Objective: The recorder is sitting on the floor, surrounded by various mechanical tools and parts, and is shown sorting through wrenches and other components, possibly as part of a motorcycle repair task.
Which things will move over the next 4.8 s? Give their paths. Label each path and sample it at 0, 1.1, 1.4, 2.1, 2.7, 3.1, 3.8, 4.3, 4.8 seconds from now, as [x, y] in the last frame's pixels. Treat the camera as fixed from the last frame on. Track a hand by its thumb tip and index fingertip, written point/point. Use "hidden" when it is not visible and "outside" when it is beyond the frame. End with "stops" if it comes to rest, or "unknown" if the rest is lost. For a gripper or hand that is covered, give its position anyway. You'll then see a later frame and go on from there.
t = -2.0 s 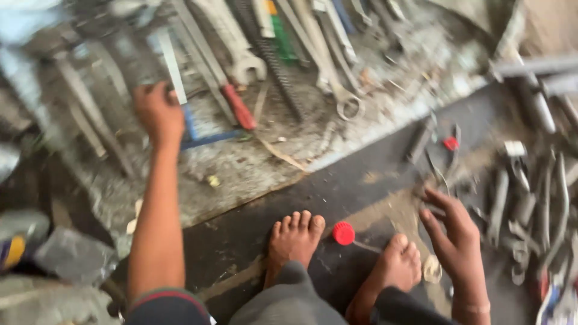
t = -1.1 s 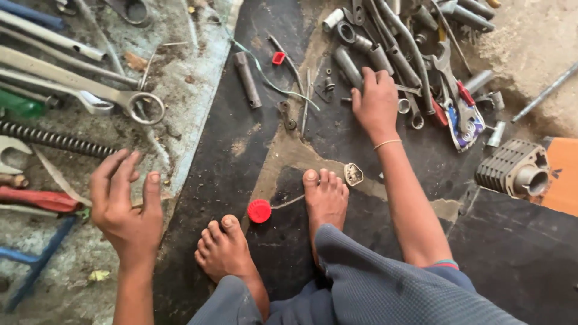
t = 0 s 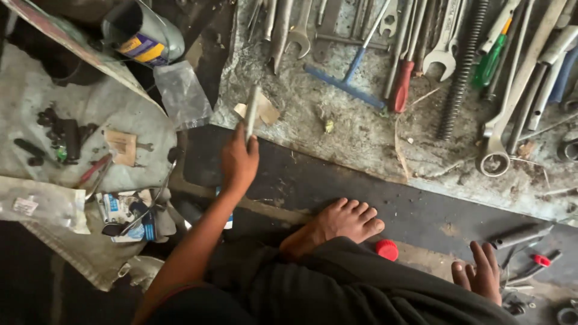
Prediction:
long silver tube spanner: [252, 112] [253, 76] stops
tan cardboard scrap: [262, 110] [262, 110] [269, 110] [270, 200] [264, 193] stops
strip of brown tape: [400, 149] [400, 149] [400, 149] [400, 149] [410, 152] [434, 160] [394, 221] stops
dark tube spanner: [522, 236] [522, 236] [522, 236] [522, 236] [522, 236] [522, 236] [522, 236] [537, 224] [316, 134]
left hand: [255, 136]/[243, 122] [251, 112]/[244, 94] [271, 127]/[267, 121] [286, 202]/[292, 190] [406, 224]/[417, 216] [432, 205]/[431, 188] [444, 260]/[466, 260] [454, 269]/[477, 269] [332, 138]/[326, 138]
right hand: [457, 260]/[475, 245] [486, 278]/[504, 261] [487, 297]/[506, 284] outside/[522, 315] outside outside outside/[537, 324] [547, 238]/outside [433, 230]/[447, 206]

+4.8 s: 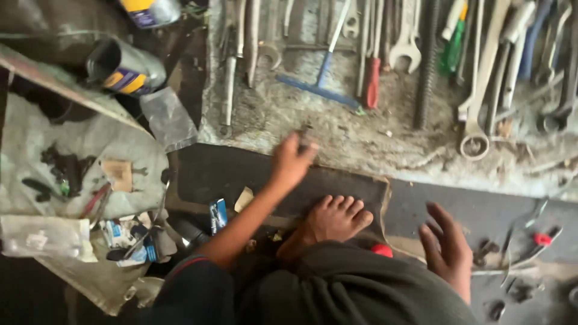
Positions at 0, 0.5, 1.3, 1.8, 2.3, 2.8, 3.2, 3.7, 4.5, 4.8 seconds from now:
dark tube spanner: [304, 141] [243, 107] [244, 88] hidden hidden hidden hidden hidden hidden hidden
small dark metal link: [486, 253] [486, 253] [486, 253] [486, 253] [486, 253] [399, 211] [399, 145] [399, 39] stops
bent dark metal rod: [536, 252] [536, 252] [536, 252] [536, 252] [536, 252] [536, 252] [536, 252] [536, 252] [551, 242] [553, 243]
thin straight steel rod: [501, 272] [501, 272] [501, 272] [501, 272] [501, 272] [497, 271] [494, 270] [490, 268] [557, 236] [528, 252]
thin green wire: [508, 239] [508, 239] [508, 239] [508, 239] [508, 239] [508, 239] [508, 239] [508, 239] [560, 228] [545, 225]
left hand: [316, 145]/[311, 145] [240, 121]/[230, 105] [247, 110]/[238, 98] [252, 116]/[244, 102] [424, 228]/[431, 223] [441, 236]/[444, 225] [413, 64]/[404, 41] [427, 205]/[442, 181] [423, 207]/[440, 177] [424, 207]/[441, 176]
right hand: [418, 231]/[431, 206] [426, 262]/[435, 247] [425, 266]/[432, 253] [441, 275]/[445, 261] outside [454, 254]/[475, 243] [485, 260]/[498, 252] [498, 265]/[513, 276] [549, 255]/[559, 262] [538, 258]/[553, 269]

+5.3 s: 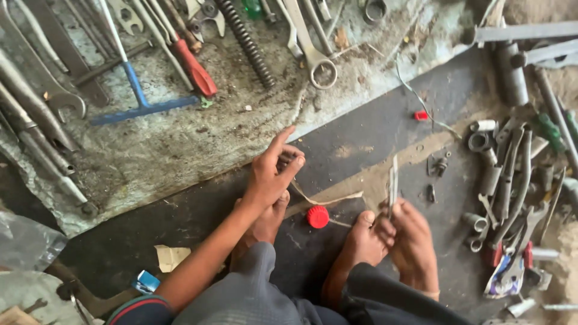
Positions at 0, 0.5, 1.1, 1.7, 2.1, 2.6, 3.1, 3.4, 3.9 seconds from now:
bent dark metal rod: [391, 194] [299, 155] [171, 41] [171, 19] hidden hidden hidden hidden hidden
thin straight steel rod: [396, 179] [329, 146] [306, 137] [307, 146] [258, 104] hidden hidden hidden hidden
small white metal cover: [397, 241] [397, 241] [397, 241] [397, 241] [397, 241] [397, 241] [397, 241] [397, 241] [408, 233]
left hand: [303, 161]/[294, 129] [301, 156]/[304, 160] [173, 51]/[169, 54] [158, 23]/[150, 7] [119, 78]/[113, 65] [76, 118]/[58, 103] [198, 43]/[176, 27] [306, 125]/[290, 94] [393, 231]/[412, 229]
right hand: [398, 205]/[388, 204] [328, 168]/[322, 164] [298, 166]/[294, 162] [300, 171]/[294, 168] [245, 130]/[243, 128] [175, 95]/[171, 71] [382, 201]/[385, 183] [450, 259]/[452, 247] [445, 245]/[459, 234]

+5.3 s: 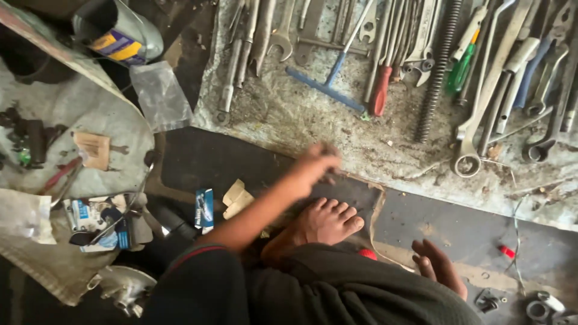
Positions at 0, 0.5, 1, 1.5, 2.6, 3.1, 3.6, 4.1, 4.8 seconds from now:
small ring-shaped metal tool: [329, 162] [266, 55] hidden hidden [249, 64] stops
long ribbed steel rod: hidden hidden hidden outside [553, 278] [281, 139] [239, 85] [257, 58] [274, 87]
left hand: [338, 161]/[338, 155] [263, 64]/[254, 61] [347, 141]/[342, 137] [431, 199]/[445, 186] [435, 251]/[434, 245] [252, 159]/[255, 158] [224, 140]/[225, 142] [247, 102]/[246, 106] [258, 152]/[261, 145]
right hand: [421, 256]/[424, 241] [428, 252]/[428, 239] [495, 316]/[495, 306] outside outside [490, 265]/[473, 233] [466, 267]/[460, 246] [459, 268]/[457, 252] [451, 270]/[450, 253]

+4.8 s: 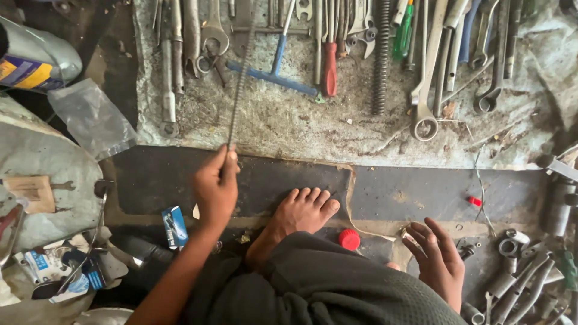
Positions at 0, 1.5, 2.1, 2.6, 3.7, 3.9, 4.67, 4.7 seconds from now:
long ribbed steel rod: [240, 81] [287, 119] [275, 105] [300, 89] [293, 46] [292, 39] [288, 52] [288, 52]
blue T-handle wrench: [274, 78] [274, 78] [274, 78] [274, 78] [247, 57] [248, 60] [237, 67] [239, 65]
left hand: [234, 153]/[235, 145] [280, 183]/[286, 188] [262, 173]/[270, 179] [298, 126]/[306, 131] [289, 52]/[294, 55] [297, 43]/[300, 43] [260, 81]/[267, 64] [261, 84]/[268, 66]
right hand: [433, 237]/[429, 221] [422, 242]/[418, 225] [421, 244]/[416, 226] [422, 244]/[418, 226] [418, 244]/[413, 228] [418, 245]/[412, 229] [437, 259]/[435, 242] [437, 260]/[434, 244]

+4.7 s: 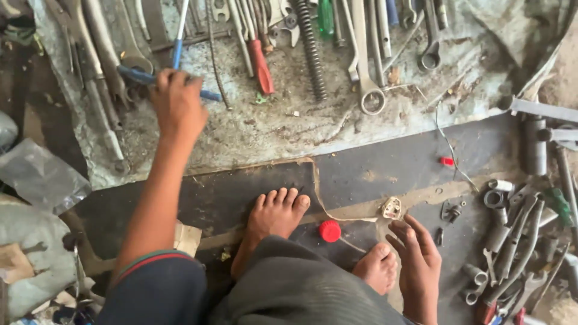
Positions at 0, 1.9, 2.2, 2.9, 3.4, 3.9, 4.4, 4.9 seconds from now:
blue T-handle wrench: [172, 83] [213, 84] stops
short silver socket: hidden [556, 267] outside [138, 144] [110, 136] [89, 144] stops
bent steel bar: [524, 251] [572, 255] [550, 254] [382, 188] [378, 189] [358, 187] [227, 110] [140, 129]
dark steel socket tube: hidden hidden [525, 263] [391, 211] [388, 209] [360, 218] [391, 223] [396, 221]
right hand: [409, 232]/[406, 216] [521, 259]/[558, 269] [535, 241]/[548, 233] [376, 204]/[384, 196] [375, 203]/[382, 194] [359, 202]/[365, 188] [404, 205]/[409, 193] [401, 208]/[408, 196]

